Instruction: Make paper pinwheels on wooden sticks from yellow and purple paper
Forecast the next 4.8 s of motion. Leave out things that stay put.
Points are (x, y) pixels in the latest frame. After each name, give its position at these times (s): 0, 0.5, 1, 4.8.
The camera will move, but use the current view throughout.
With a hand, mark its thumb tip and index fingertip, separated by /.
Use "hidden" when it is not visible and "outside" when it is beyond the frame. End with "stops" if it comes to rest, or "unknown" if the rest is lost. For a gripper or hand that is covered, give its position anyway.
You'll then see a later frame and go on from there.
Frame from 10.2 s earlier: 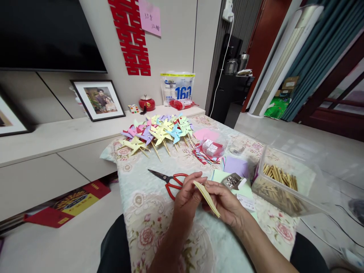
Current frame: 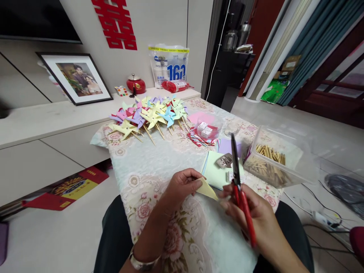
yellow paper square: (206, 190) (206, 179) (198, 192) (189, 180)
red-handled scissors: (238, 187) (221, 164) (211, 164) hidden
left hand: (205, 182)/(203, 181) (200, 174)/(201, 167) (201, 180)/(205, 168) (186, 172)/(184, 173)
right hand: (223, 203)/(223, 197) (211, 174)/(214, 172) (201, 185)/(202, 173) unknown

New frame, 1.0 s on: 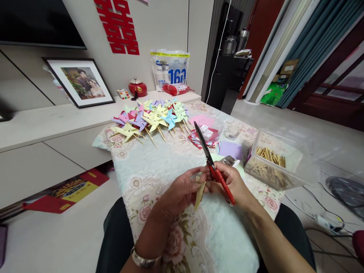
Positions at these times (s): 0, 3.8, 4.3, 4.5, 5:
yellow paper square: (200, 194) (191, 182) (195, 186) (196, 187) (184, 176)
red-handled scissors: (213, 167) hidden hidden hidden (211, 198)
left hand: (203, 182)/(207, 170) (188, 174)/(186, 175) (191, 177)/(189, 178) (191, 178)/(190, 179) (179, 173)/(174, 171)

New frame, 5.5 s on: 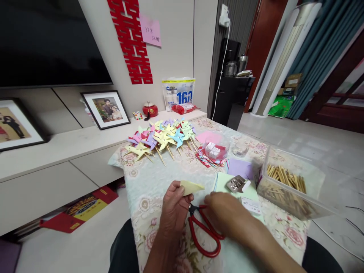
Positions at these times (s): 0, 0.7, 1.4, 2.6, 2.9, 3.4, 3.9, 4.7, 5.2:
yellow paper square: (190, 187) (202, 176) (200, 186) (205, 186) (205, 186) (206, 185) (207, 189) (206, 180) (205, 176)
left hand: (186, 188)/(182, 187) (193, 170)/(200, 173) (199, 177)/(199, 173) (203, 180)/(201, 177) (203, 181)/(202, 176) (203, 180)/(202, 174) (205, 181)/(200, 174) (204, 181)/(207, 180) (195, 175)/(199, 176)
right hand: (209, 207)/(210, 214) (207, 170)/(207, 167) (204, 175)/(202, 174) (208, 173)/(204, 175) (208, 174)/(204, 176) (209, 174)/(203, 176) (204, 184)/(200, 173) (207, 173)/(206, 167) (207, 172)/(207, 166)

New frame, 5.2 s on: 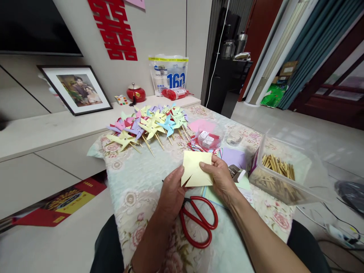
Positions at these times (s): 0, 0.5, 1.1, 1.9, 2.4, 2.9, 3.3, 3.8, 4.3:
yellow paper square: (197, 168) (196, 166) (188, 167) (192, 162) (188, 162) (181, 166) (179, 168) (180, 168) (182, 166)
left hand: (185, 167)/(191, 168) (198, 172)/(196, 167) (191, 168)/(189, 161) (188, 167)/(185, 170) (188, 167)/(195, 163) (180, 166)/(180, 164) (181, 168)/(178, 165) (181, 169)/(179, 165) (184, 168)/(181, 166)
right hand: (200, 164)/(199, 156) (199, 162)/(203, 158) (194, 166)/(195, 161) (197, 164)/(199, 160) (197, 172)/(189, 167) (183, 185)/(180, 170) (191, 174)/(187, 171) (190, 178)/(181, 180) (187, 178)/(187, 182)

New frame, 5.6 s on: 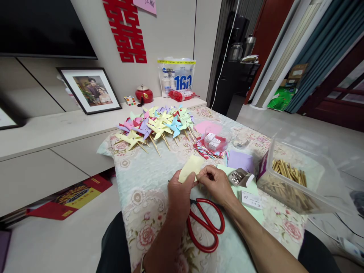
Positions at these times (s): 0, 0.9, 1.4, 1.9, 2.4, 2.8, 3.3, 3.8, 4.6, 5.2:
yellow paper square: (192, 168) (201, 180) (201, 181) (198, 176) (190, 172) (189, 172) (190, 172) stops
left hand: (196, 172)/(192, 168) (202, 180)/(199, 175) (203, 180)/(199, 174) (204, 177)/(201, 173) (193, 172)/(195, 167) (193, 172)/(193, 168) (193, 174)/(192, 169) (196, 176)/(195, 171) stops
right hand: (198, 176)/(200, 181) (203, 177)/(202, 156) (203, 180)/(201, 158) (199, 176)/(201, 157) (201, 176)/(199, 159) (201, 179)/(196, 176) (199, 183)/(195, 183) (199, 187)/(192, 186) (196, 188)/(188, 191) (198, 180)/(199, 184)

